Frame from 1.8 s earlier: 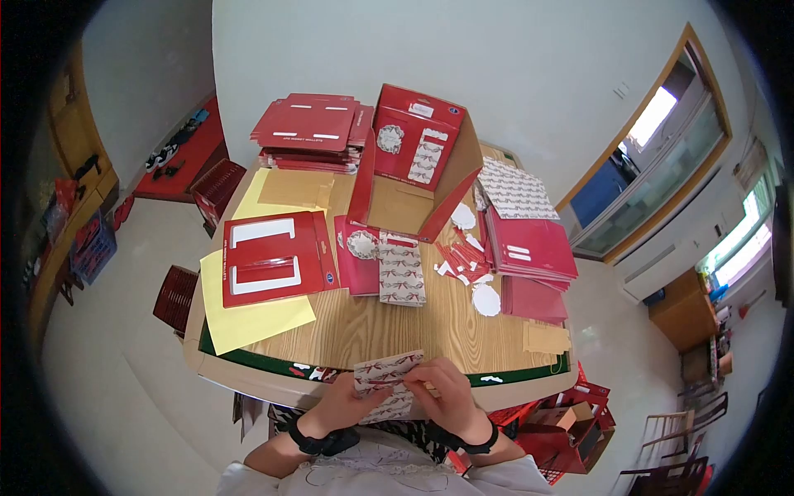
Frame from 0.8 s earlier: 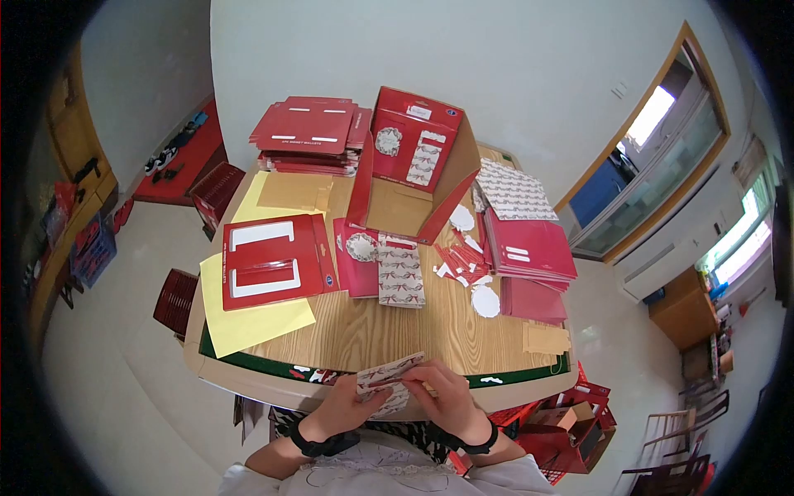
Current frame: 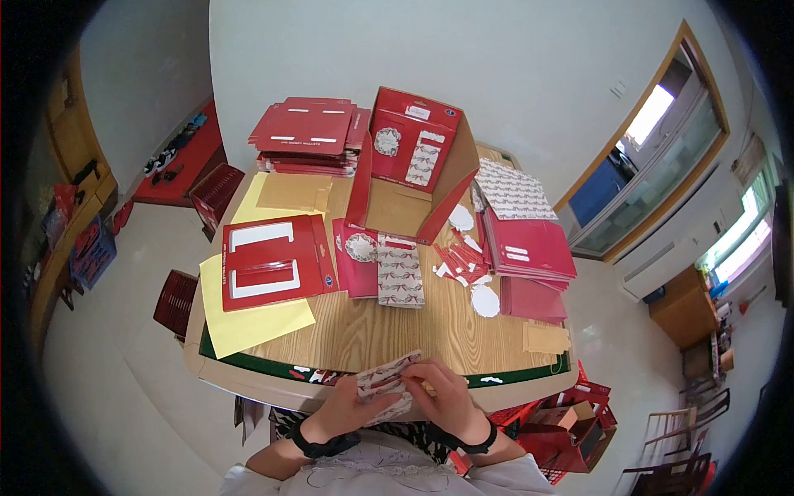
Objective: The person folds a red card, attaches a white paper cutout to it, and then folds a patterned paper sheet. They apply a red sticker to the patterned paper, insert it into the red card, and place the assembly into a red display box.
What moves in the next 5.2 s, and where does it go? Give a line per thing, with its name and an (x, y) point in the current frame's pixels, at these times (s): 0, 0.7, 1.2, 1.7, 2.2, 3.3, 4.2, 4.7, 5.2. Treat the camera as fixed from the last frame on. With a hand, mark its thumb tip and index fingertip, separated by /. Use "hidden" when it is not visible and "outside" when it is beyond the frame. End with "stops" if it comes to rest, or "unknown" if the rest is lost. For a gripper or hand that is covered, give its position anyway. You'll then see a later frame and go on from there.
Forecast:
bow-patterned cards with red label: (390, 384) (380, 393) (385, 398) (384, 394) (392, 386) (380, 373) stops
left hand: (392, 396)/(395, 373) (378, 370)/(386, 362) (385, 388)/(390, 370) (386, 384)/(390, 367) (387, 380)/(392, 369) (372, 377)/(377, 367) (371, 374)/(377, 363) stops
right hand: (408, 383)/(409, 372) (401, 373)/(401, 354) (395, 376)/(386, 364) (398, 366)/(402, 352) (405, 364)/(419, 367) (516, 317)/(522, 294) (516, 317)/(522, 292) (519, 315)/(523, 293) (529, 303)/(527, 295)

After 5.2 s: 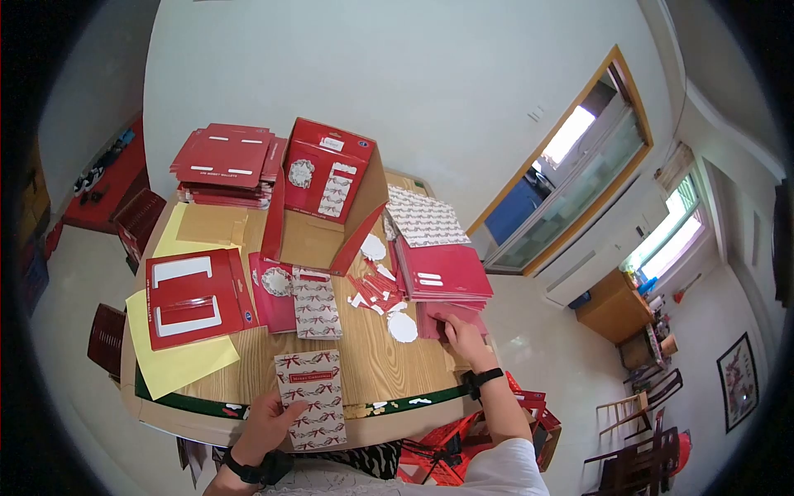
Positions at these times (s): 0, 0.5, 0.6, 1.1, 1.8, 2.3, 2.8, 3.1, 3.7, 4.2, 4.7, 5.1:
bow-patterned cards with red label: (311, 399) (317, 401) (335, 407) (309, 427) (314, 423) (305, 416) (289, 382) (268, 385) (262, 381) (287, 379) (320, 384) (324, 386)
bow-patterned cards with red label: (315, 303) (315, 303) (315, 303) (315, 303) (315, 303) (315, 303) (315, 303) (315, 303) (328, 317) (271, 333) hidden hidden
dark red envelopes: (452, 320) (483, 314) (436, 340) (312, 401) (303, 398) (299, 387) (287, 348) hidden hidden hidden hidden hidden
left hand: (305, 404)/(309, 396) (308, 410)/(311, 398) (321, 413)/(323, 400) (287, 428)/(299, 414) (280, 425)/(294, 412) (281, 417)/(293, 405) (277, 400)/(270, 374) (263, 397)/(256, 370) (255, 390)/(249, 367) (280, 384)/(261, 356) (323, 400)/(308, 367) (325, 397)/(320, 377)
right hand: (447, 325)/(444, 318) (501, 317)/(497, 308) (473, 339)/(467, 328) (339, 393)/(325, 396) (337, 402)/(320, 397) (344, 396)/(330, 382) (335, 384)/(335, 340) (317, 346)/(309, 306) (349, 347)/(333, 314) (339, 397)/(334, 368) (327, 400)/(328, 371) (351, 395)/(356, 361)

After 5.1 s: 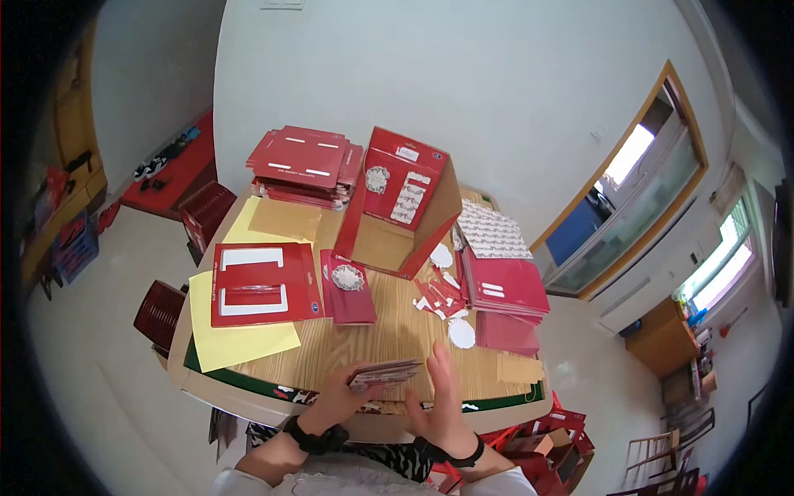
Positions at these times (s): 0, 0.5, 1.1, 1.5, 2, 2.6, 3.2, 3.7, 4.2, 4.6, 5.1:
bow-patterned cards with red label: (383, 377) (371, 385) (370, 383) (373, 400) (370, 404) (400, 388) (430, 381) (433, 390) (420, 402) (416, 401) (412, 398)
red package with windows: (266, 284) (266, 284) (266, 284) (266, 284) (266, 284) (267, 283) (261, 304) (328, 382) stops
left hand: (382, 388)/(380, 369) (383, 388)/(383, 372) (335, 388)/(333, 378) (340, 401)/(342, 394) (337, 402)/(338, 396) (239, 294)/(239, 267) (234, 316)/(235, 286) (305, 395)/(309, 367) (314, 393)/(323, 371) stops
right hand: (410, 387)/(422, 353) (392, 390)/(384, 369) (408, 390)/(409, 383) (411, 400)/(407, 384) (404, 406)/(403, 389) (432, 395)/(434, 381) (461, 392)/(467, 378) (456, 392)/(458, 378) (440, 399)/(438, 388) (437, 397)/(434, 386) (433, 394)/(429, 384)

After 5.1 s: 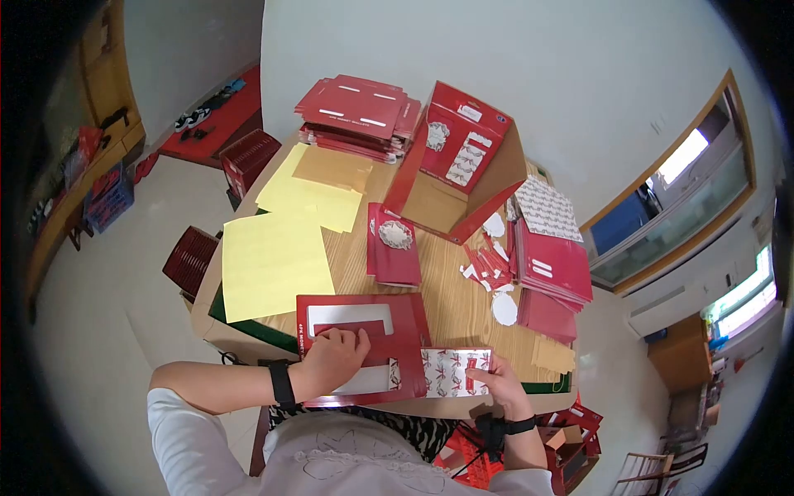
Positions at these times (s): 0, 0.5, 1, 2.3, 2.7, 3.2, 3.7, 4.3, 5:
bow-patterned cards with red label: (445, 372) (444, 369) (440, 368) (406, 371) (400, 362) (398, 361) (398, 369) (424, 373) (391, 377)
red package with windows: (362, 348) (361, 349) (361, 348) (382, 336) (381, 317) (393, 314) (402, 321) (422, 324) (398, 328)
left hand: (348, 353)/(359, 333) (348, 353)/(358, 333) (351, 353)/(358, 334) (343, 356)/(350, 303) (319, 335)/(313, 301) (334, 340)/(324, 300) (297, 313)/(315, 298) (335, 347)/(328, 309) (318, 348)/(307, 309)
right hand: (468, 371)/(466, 359) (468, 365)/(465, 352) (464, 364)/(462, 352) (451, 366)/(447, 358) (446, 359)/(439, 339) (447, 364)/(436, 339) (441, 376)/(425, 358) (444, 377)/(428, 361) (454, 359)/(442, 350)

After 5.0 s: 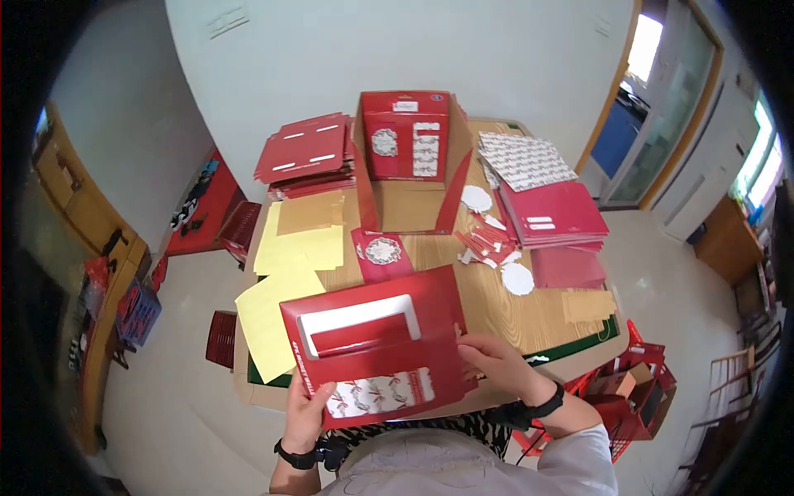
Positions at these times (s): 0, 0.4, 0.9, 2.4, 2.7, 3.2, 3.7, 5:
bow-patterned cards with red label: (378, 393) (275, 353) stops
red package with windows: (378, 346) (272, 330) stops
red card with white wreath: (385, 258) (385, 258) (385, 258) (374, 357) (373, 358) (370, 359) (370, 360) hidden
left hand: (328, 382)/(310, 351) (243, 356)/(233, 342) (272, 359)/(240, 331) (363, 362)/(360, 341) stops
right hand: (460, 354)/(448, 348) (478, 358)/(465, 349) (439, 346)/(427, 319) (544, 290)/(547, 263) (560, 276)/(556, 265) (554, 282)/(553, 273) (550, 290)/(554, 277) (549, 292)/(556, 283)

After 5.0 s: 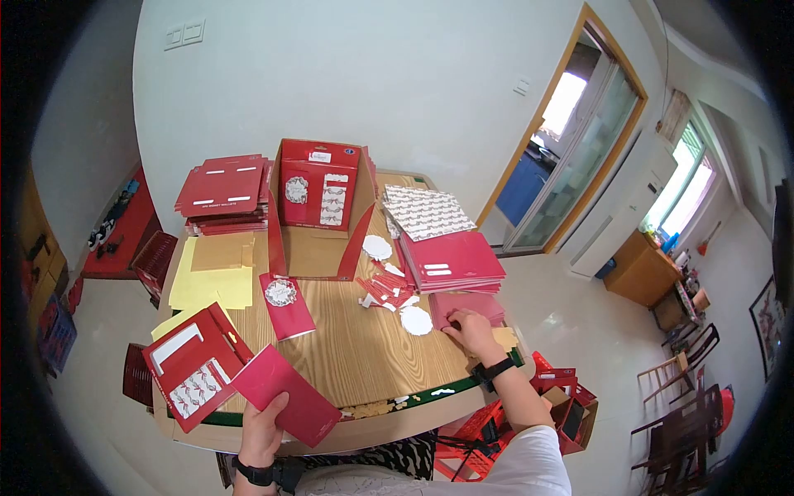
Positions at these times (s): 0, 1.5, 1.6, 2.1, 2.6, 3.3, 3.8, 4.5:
red card with white wreath: hidden (281, 396) (281, 396) (285, 396) (286, 396) (281, 395) (295, 374) (313, 366)
dark red envelopes: (468, 308) (468, 308) (468, 308) (468, 308) (467, 306) (456, 296) (326, 371) (268, 353)
right hand: (448, 330)/(454, 322) (454, 326)/(456, 322) (454, 326)/(456, 322) (451, 327)/(452, 320) (450, 325)/(451, 321) (461, 309)/(462, 305) (357, 369)/(349, 362) (337, 365)/(338, 350)

